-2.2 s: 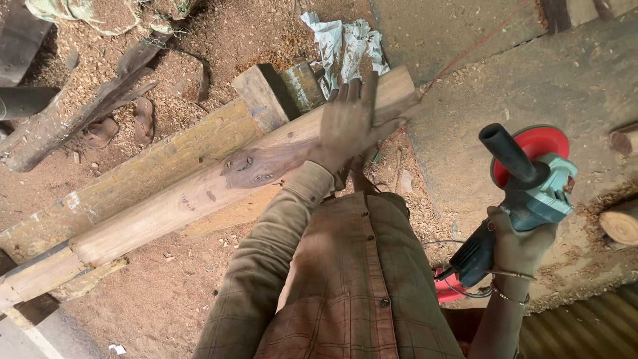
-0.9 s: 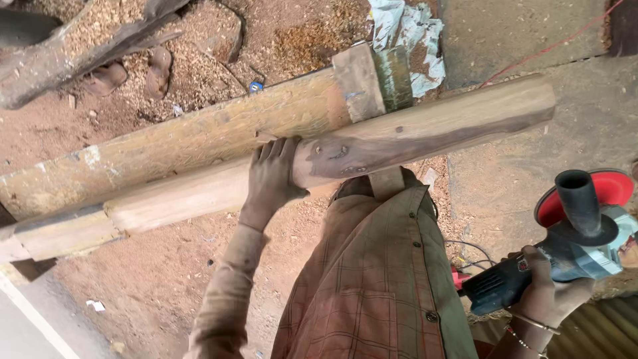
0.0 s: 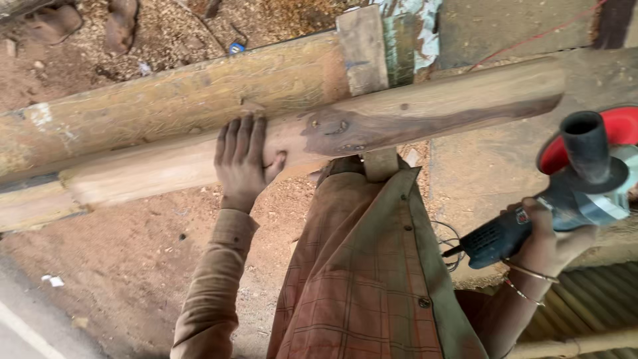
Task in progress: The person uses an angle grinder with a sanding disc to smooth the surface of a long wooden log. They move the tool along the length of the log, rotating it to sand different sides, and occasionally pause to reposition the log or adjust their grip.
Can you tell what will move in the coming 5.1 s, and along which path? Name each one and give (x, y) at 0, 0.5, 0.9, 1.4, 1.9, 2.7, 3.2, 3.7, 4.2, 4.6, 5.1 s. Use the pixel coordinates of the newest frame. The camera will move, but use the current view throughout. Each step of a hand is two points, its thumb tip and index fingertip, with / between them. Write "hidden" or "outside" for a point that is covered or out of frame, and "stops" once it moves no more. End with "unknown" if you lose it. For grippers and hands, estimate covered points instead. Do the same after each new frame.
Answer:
teal angle grinder with red sanding disc: (563, 199) (621, 194) outside (594, 135) (592, 160) (614, 145) outside (610, 140) (630, 137) outside outside
long sanded wooden log with dark knot: (264, 148) (276, 158) (282, 156) (317, 189) stops
left hand: (286, 148)/(260, 114) (263, 166)/(241, 140) (258, 169)/(223, 154) (614, 214)/(589, 193) (633, 228)/(627, 220) outside outside (608, 225)/(605, 190) outside outside outside
right hand: (534, 202)/(590, 204) (599, 198)/(603, 178) outside/(628, 153) (577, 158)/(563, 142) (587, 180)/(565, 166) (610, 163)/(586, 149) outside/(622, 164) (614, 186)/(624, 139) (628, 177)/(626, 135) outside/(624, 133) outside/(625, 111)

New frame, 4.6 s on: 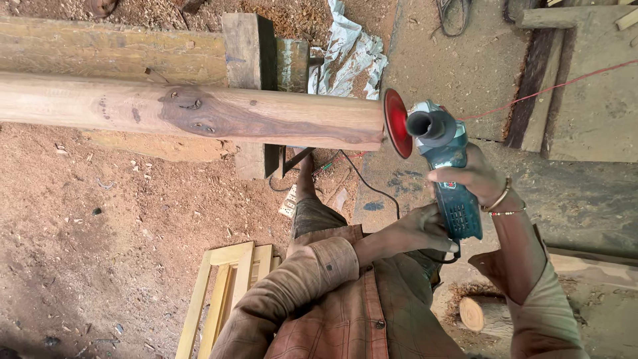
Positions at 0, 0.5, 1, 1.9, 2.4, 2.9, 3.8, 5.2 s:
teal angle grinder with red sanding disc: (442, 155) (450, 137) (432, 128) (435, 155) (433, 132) (327, 71) (440, 159) (500, 52)
left hand: (454, 251)/(459, 214) (460, 243)/(456, 191) (439, 239)/(441, 195) (374, 237)/(393, 226) (371, 222)/(390, 197) (342, 188)/(360, 170) (418, 236)/(422, 204) (400, 186)/(428, 175)
right hand: (434, 179)/(430, 163) (449, 150)/(433, 145) (438, 140)/(414, 143) (434, 164)/(416, 157) (402, 137)/(412, 130) (310, 101)/(358, 73) (425, 169)/(427, 155) (495, 88)/(499, 49)

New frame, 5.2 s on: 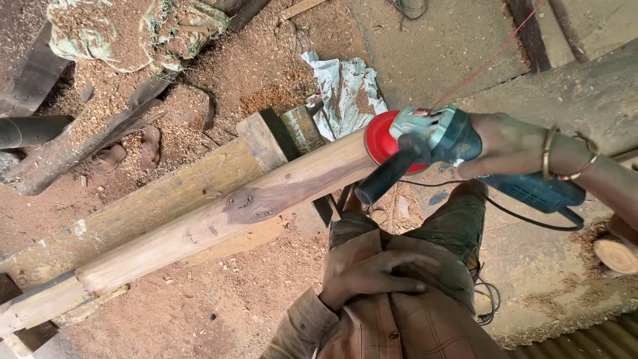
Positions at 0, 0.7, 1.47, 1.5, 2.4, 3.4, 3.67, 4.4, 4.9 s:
teal angle grinder with red sanding disc: (449, 145) (482, 157) (494, 145) (494, 149) (449, 192) (447, 141) (486, 169) (478, 161) (468, 159)
long sanded wooden log with dark knot: (204, 225) (210, 219) (232, 198) (232, 198) (225, 208) (208, 213) (206, 201) (200, 159) (215, 150)
left hand: (421, 291)/(439, 267) (306, 154)/(309, 144) (340, 135)/(341, 131) (341, 135)/(342, 131) (338, 135)/(333, 126) (292, 149)/(287, 139) (315, 127)/(311, 123) (371, 115)/(381, 63) (387, 28)/(374, 15)
right hand: (459, 179)/(447, 138) (494, 185)/(482, 140) (505, 157)/(479, 153) (503, 162)/(476, 157) (443, 211)/(429, 197) (425, 152)/(431, 135) (471, 179)/(464, 166) (473, 179)/(461, 164) (468, 177)/(447, 165)

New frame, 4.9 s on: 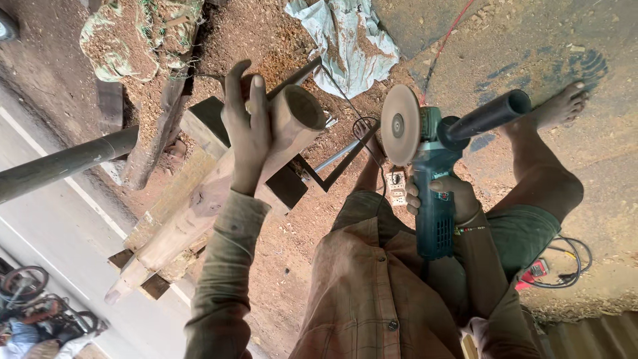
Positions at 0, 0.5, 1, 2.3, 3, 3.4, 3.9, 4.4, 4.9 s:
teal angle grinder with red sanding disc: (434, 165) (395, 122) (395, 130) (369, 151) (359, 112) (401, 148) (402, 121) (413, 96) (408, 84)
long sanded wooden log with dark knot: (199, 211) (199, 204) (190, 201) (184, 233) (175, 229) (178, 218) (187, 215) (189, 194) (189, 148)
left hand: (260, 82)/(256, 67) (248, 106)/(231, 91) (240, 102)/(227, 91) (251, 126)/(237, 109) (250, 125)/(238, 110) (259, 120)/(252, 109) (263, 109)/(255, 96) (251, 121)/(257, 125) (257, 115)/(259, 117)
right hand: (435, 188)/(413, 176) (406, 131)/(381, 139) (402, 142)/(382, 149) (365, 171)/(357, 166) (349, 130)/(342, 126) (393, 173)/(384, 155) (408, 131)/(386, 130) (420, 109)/(396, 116) (420, 97)/(403, 108)

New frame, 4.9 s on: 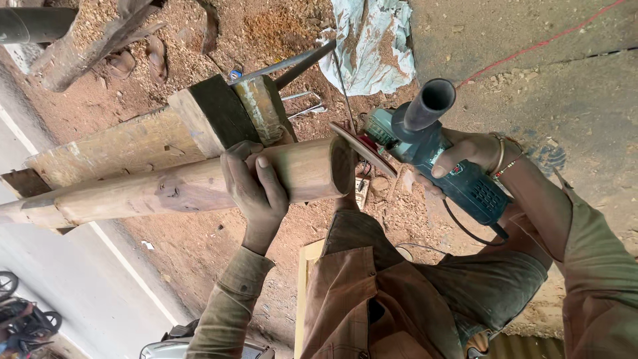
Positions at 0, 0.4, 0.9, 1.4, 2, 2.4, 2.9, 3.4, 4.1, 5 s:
teal angle grinder with red sanding disc: (429, 152) (423, 177) (396, 213) (382, 261) (425, 288) (497, 230) (475, 186) (493, 178) (464, 227) (450, 245)
long sanded wooden log with dark knot: (169, 191) (166, 210) (146, 263) (157, 276) (166, 270) (197, 261) (211, 233) (207, 237) (201, 258) (211, 272)
left hand: (261, 158)/(260, 153) (260, 155)/(258, 149) (249, 180)/(247, 171) (254, 201)/(256, 190) (266, 199)/(269, 192) (282, 191)/(281, 190) (270, 201)/(275, 194) (276, 201)/(278, 196) (281, 203)/(274, 194) (275, 213)/(272, 205)
right hand: (439, 176)/(414, 170) (427, 197)/(402, 191) (399, 237)/(376, 221) (365, 286)/(362, 259) (399, 305)/(406, 279) (497, 253)/(475, 235) (481, 198)/(465, 205) (499, 199)/(472, 186) (477, 265)/(459, 204) (438, 274)/(447, 242)

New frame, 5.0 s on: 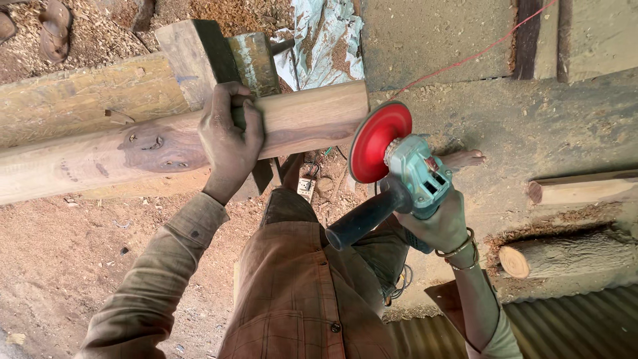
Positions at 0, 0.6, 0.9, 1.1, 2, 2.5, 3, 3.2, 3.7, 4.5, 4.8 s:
teal angle grinder with red sanding disc: (411, 179) (394, 185) (384, 191) (366, 194) (335, 200) (386, 210) (264, 143) (164, 174) (96, 186) outside outside
long sanded wooden log with dark knot: (145, 152) (103, 156) (79, 151) (69, 159) (51, 67) outside stops
left hand: (245, 104)/(244, 92) (240, 95)/(242, 79) (229, 92)/(230, 80) (223, 91)/(226, 78) outside (341, 49)/(368, 17) (203, 241)/(227, 190) (168, 270)/(183, 221) outside outside outside
right hand: (394, 209)/(408, 177) (374, 209)/(390, 189) (368, 205)/(372, 197) (347, 199)/(348, 189) (309, 199)/(329, 187) (361, 208)/(355, 199) (269, 131)/(260, 133) (167, 186)/(170, 168) (103, 219)/(115, 192) (13, 220)/(14, 184) (6, 224)/(4, 184)

